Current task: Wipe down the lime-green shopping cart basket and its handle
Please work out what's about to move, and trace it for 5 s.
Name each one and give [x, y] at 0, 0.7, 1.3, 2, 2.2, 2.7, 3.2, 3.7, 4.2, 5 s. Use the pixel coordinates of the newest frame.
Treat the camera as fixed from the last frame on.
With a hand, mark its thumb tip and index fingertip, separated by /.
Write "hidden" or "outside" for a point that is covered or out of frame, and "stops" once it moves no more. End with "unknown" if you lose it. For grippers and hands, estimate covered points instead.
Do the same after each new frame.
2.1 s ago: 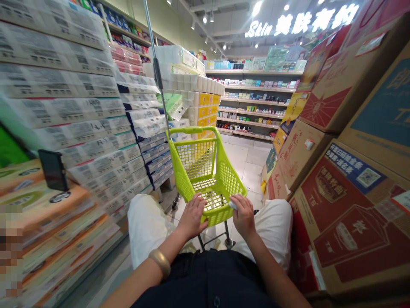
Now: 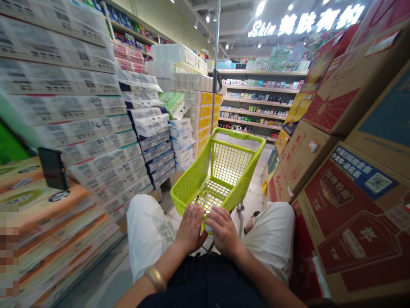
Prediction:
white wipe: [208, 226] [213, 224] [213, 222] [213, 221] [225, 196] [221, 199] [210, 212] [204, 220] [204, 222] [216, 206]
left hand: [204, 229]/[207, 214] [205, 229]/[207, 216] [203, 229]/[206, 215] [201, 230]/[203, 218] [200, 231]/[203, 218] stops
right hand: [215, 225]/[203, 220] [217, 224]/[206, 219] [217, 222]/[206, 218] [218, 220]/[207, 216] [229, 200]/[218, 193] [225, 203]/[215, 197] [214, 212]/[205, 212] [208, 221]/[203, 222] [210, 224]/[200, 223] [221, 209]/[211, 205]

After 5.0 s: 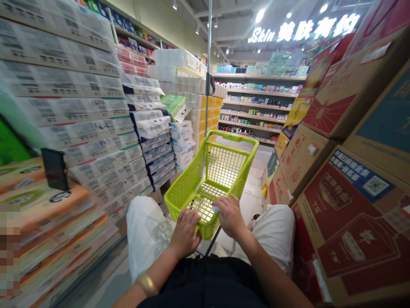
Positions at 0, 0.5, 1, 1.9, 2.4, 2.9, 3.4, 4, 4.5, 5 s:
white wipe: [217, 208] [210, 210] [221, 193] [198, 213] [215, 202] [199, 207] [229, 191] [225, 190] [221, 192] [225, 191]
left hand: [197, 231]/[201, 222] [189, 224]/[194, 220] [186, 216]/[187, 219] [182, 214]/[181, 222] [179, 214]/[178, 224] [195, 205]/[196, 202] [208, 216]/[204, 211] [202, 216]/[200, 210] stops
right hand: [221, 211]/[211, 206] [214, 215]/[205, 206] [225, 196]/[215, 191] [202, 214]/[193, 209] [218, 205]/[210, 199] [201, 211]/[194, 205] [232, 195]/[225, 188] [227, 194]/[219, 188] [224, 196]/[217, 189] [227, 195]/[220, 187]

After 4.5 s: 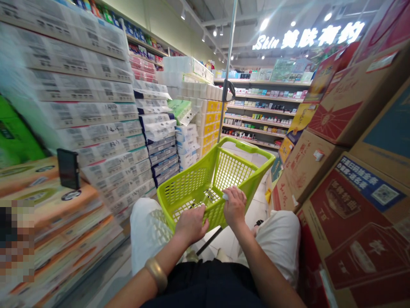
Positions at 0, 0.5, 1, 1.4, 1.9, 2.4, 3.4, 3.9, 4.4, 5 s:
white wipe: [225, 196] [229, 195] [229, 194] [212, 204] [208, 206] [205, 207] [227, 193] [230, 192] [228, 195] [227, 196]
right hand: [229, 200]/[221, 193] [232, 199]/[224, 191] [232, 198]/[224, 190] [214, 206]/[207, 200] [210, 209]/[202, 203] [209, 209]/[202, 203] [229, 196]/[221, 191] [233, 196]/[225, 189] [230, 199]/[222, 191] [230, 201]/[221, 192]

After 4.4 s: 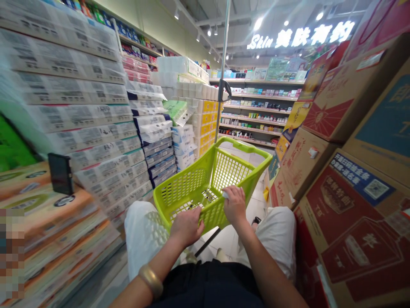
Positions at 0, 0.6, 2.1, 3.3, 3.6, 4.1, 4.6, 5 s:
white wipe: [225, 194] [224, 195] [222, 199] [206, 208] [218, 200] [230, 193] [233, 192] [227, 198]
left hand: [201, 221]/[200, 214] [201, 220]/[201, 214] [201, 221]/[200, 215] [201, 220]/[201, 214] [198, 218]/[196, 215] [184, 207]/[183, 201] [211, 213]/[213, 198] [211, 216]/[213, 200]
right hand: [228, 199]/[220, 191] [228, 200]/[219, 192] [225, 202]/[216, 194] [210, 209]/[202, 202] [222, 202]/[213, 196] [234, 196]/[226, 187] [236, 198]/[230, 189] [229, 204]/[223, 193]

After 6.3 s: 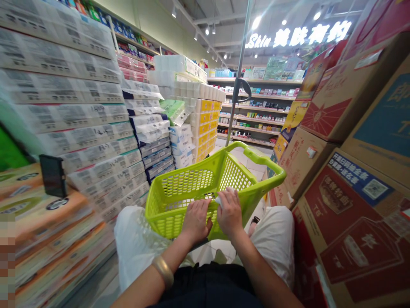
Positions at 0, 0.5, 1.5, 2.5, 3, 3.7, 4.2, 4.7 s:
white wipe: [218, 200] [230, 196] [226, 195] [222, 196] [238, 188] [236, 190] [244, 188] [229, 195]
right hand: [223, 204]/[216, 193] [232, 200]/[226, 189] [228, 199]/[224, 188] [225, 199]/[219, 192] [239, 192]/[234, 184] [237, 195]/[232, 186] [245, 192]/[240, 183] [232, 198]/[226, 189]

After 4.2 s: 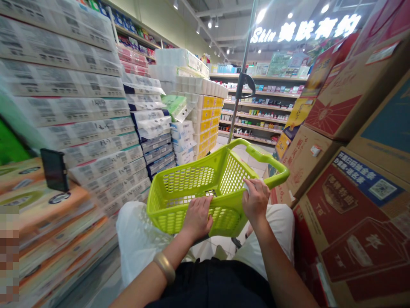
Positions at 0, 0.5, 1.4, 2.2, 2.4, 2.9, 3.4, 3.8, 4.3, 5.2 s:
lime-green shopping cart: [213, 190] [213, 190] [212, 187] [216, 167] [218, 161] [222, 154] [217, 153] [213, 161] [205, 171] [206, 172]
white wipe: [246, 186] [231, 192] [271, 171] [243, 173] [231, 176] [242, 170] [238, 159] [233, 160] [212, 176] [219, 196]
left hand: [209, 215]/[213, 197] [209, 215]/[213, 197] [206, 209]/[212, 194] [212, 180]/[213, 164] [229, 179]/[233, 165] [218, 177]/[222, 175] [215, 178]/[216, 183] [204, 182]/[202, 194] [194, 193]/[194, 207] [192, 195]/[194, 208]
right hand: [247, 190]/[242, 180] [234, 195]/[228, 186] [272, 173]/[267, 167] [246, 176]/[239, 168] [233, 179]/[227, 169] [243, 174]/[234, 165] [237, 162]/[231, 154] [232, 158]/[230, 163] [211, 170]/[217, 180] [220, 196]/[212, 190]

